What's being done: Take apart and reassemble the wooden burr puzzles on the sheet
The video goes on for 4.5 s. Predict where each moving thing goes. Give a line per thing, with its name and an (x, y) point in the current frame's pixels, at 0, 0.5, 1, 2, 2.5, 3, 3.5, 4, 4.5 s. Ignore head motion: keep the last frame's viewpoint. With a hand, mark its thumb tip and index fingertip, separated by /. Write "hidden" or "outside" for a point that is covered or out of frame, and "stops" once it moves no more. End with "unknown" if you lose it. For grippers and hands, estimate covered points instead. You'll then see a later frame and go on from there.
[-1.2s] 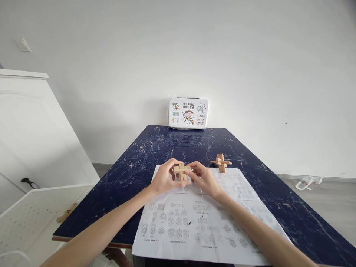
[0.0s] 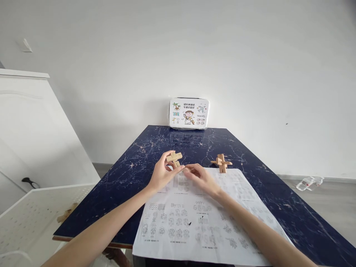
small pale wooden burr puzzle: (174, 159) (176, 160) (177, 161) (182, 172) (182, 173) (182, 171) (182, 174) (199, 159) (208, 161)
left hand: (184, 167)/(176, 153) (185, 168)/(177, 154) (185, 171)/(180, 154) (187, 180)/(184, 166) (184, 178)/(184, 169) (190, 183)/(184, 166) (189, 186)/(187, 167) (186, 175)/(181, 161) (184, 177)/(185, 174)
right hand: (185, 172)/(185, 170) (192, 163)/(186, 171) (191, 166)/(188, 176) (189, 170)/(192, 178) (185, 173)/(189, 179) (188, 170)/(187, 168) (189, 169)/(193, 180) (201, 159)/(200, 166) (191, 165)/(195, 172)

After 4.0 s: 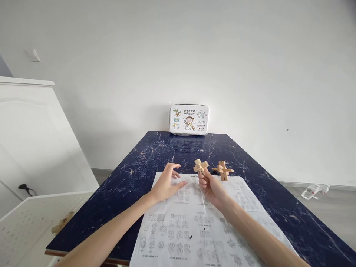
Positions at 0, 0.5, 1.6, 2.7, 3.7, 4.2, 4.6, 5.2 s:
small pale wooden burr puzzle: (200, 167) (210, 168) stops
left hand: (187, 183)/(182, 168) (185, 185)/(186, 182) (183, 191)/(185, 192) stops
right hand: (202, 167)/(202, 174) (192, 173)/(197, 180) (189, 176)/(193, 185) (188, 176)/(193, 184) (196, 168)/(197, 177) (220, 160)/(214, 172) stops

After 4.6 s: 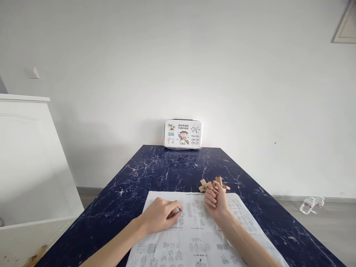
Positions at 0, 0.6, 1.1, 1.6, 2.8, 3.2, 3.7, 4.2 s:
brown flat-slat wooden burr puzzle: (220, 183) (219, 183) (219, 185) (217, 181) (181, 201) (181, 205) stops
left hand: (178, 213)/(180, 214) (177, 214)/(180, 215) (178, 214)/(180, 215) (177, 215)/(180, 215) (176, 213)/(183, 191) (182, 223)/(188, 200) (183, 224)/(187, 195) (183, 223)/(186, 193)
right hand: (215, 179)/(214, 190) (216, 180)/(213, 188) (215, 179)/(212, 188) (210, 177)/(207, 189) (181, 213)/(184, 222) (182, 218)/(190, 222) (182, 215)/(186, 223) (183, 213)/(186, 223)

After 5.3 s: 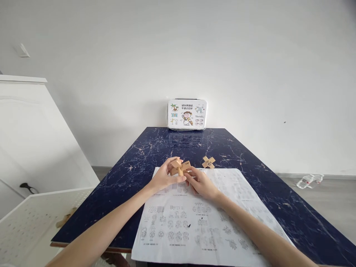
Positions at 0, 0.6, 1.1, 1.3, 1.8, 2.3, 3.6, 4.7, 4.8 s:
left hand: (185, 178)/(181, 160) (188, 184)/(183, 159) (188, 187)/(185, 162) (189, 188)/(185, 163) (187, 186)/(183, 161) (188, 185)/(187, 166) (170, 166)/(166, 171) (187, 188)/(182, 160) (186, 188)/(183, 161)
right hand: (185, 174)/(185, 177) (190, 166)/(190, 174) (189, 168)/(189, 174) (188, 168)/(188, 174) (190, 167)/(191, 171) (191, 166)/(191, 171) (193, 163)/(192, 170) (190, 165)/(190, 171) (190, 165)/(190, 171)

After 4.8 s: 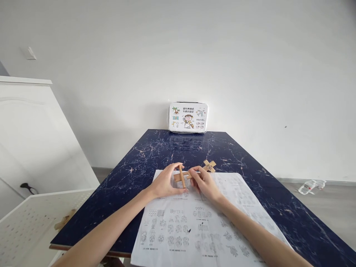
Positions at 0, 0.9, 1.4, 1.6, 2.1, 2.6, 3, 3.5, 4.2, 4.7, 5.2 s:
brown flat-slat wooden burr puzzle: (182, 177) (181, 176) (180, 175) (180, 175) (180, 175) (179, 176) (180, 175) (179, 174) (179, 174) (176, 178) (175, 182)
left hand: (187, 191)/(184, 164) (186, 189)/(183, 165) (185, 188)/(183, 165) (184, 188)/(183, 164) (183, 188)/(182, 164) (183, 189)/(181, 164) (184, 188)/(181, 164) (182, 187)/(181, 163) (182, 187)/(181, 163) (178, 192)/(179, 170) (180, 195)/(182, 173)
right hand: (191, 169)/(191, 175) (196, 166)/(194, 172) (197, 165)/(195, 171) (197, 165)/(194, 171) (197, 166)/(194, 171) (194, 166)/(193, 171) (195, 165)/(193, 170) (195, 165)/(192, 170) (196, 165)/(194, 170) (194, 169)/(193, 175) (189, 177)/(185, 171)

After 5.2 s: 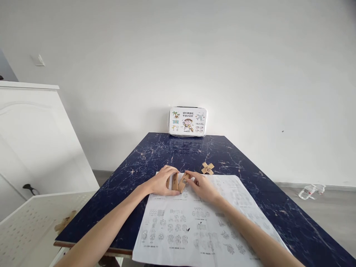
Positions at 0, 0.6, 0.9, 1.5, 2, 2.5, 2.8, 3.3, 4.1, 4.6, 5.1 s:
small pale wooden burr puzzle: (207, 168) (207, 168) (205, 170) (205, 169) (194, 173) (180, 179) (180, 177) (181, 173) stops
brown flat-slat wooden burr puzzle: (175, 182) (175, 183) (173, 183) (167, 175) (164, 174) (160, 173) stops
brown slotted wooden slat: (168, 182) (171, 184) (170, 183) hidden hidden (155, 176) stops
brown C-notched wooden slat: (183, 182) (181, 183) (179, 182) (169, 174) (168, 173) (166, 172) hidden hidden hidden hidden hidden
left hand: (179, 196)/(182, 174) (183, 197)/(186, 175) (183, 193)/(184, 178) (174, 180)/(171, 177) (179, 175)/(177, 170) (187, 187)/(187, 173) (185, 184)/(186, 171) (186, 184)/(184, 168) (186, 183)/(184, 173) stops
right hand: (188, 178)/(184, 172) (190, 180)/(181, 176) (202, 169)/(198, 168) (203, 171)/(204, 163) (190, 176)/(192, 169) (185, 180)/(181, 177) (187, 176)/(185, 176) (188, 177)/(189, 179) (187, 181)/(188, 188) (187, 179)/(188, 184) (185, 182)/(190, 190)

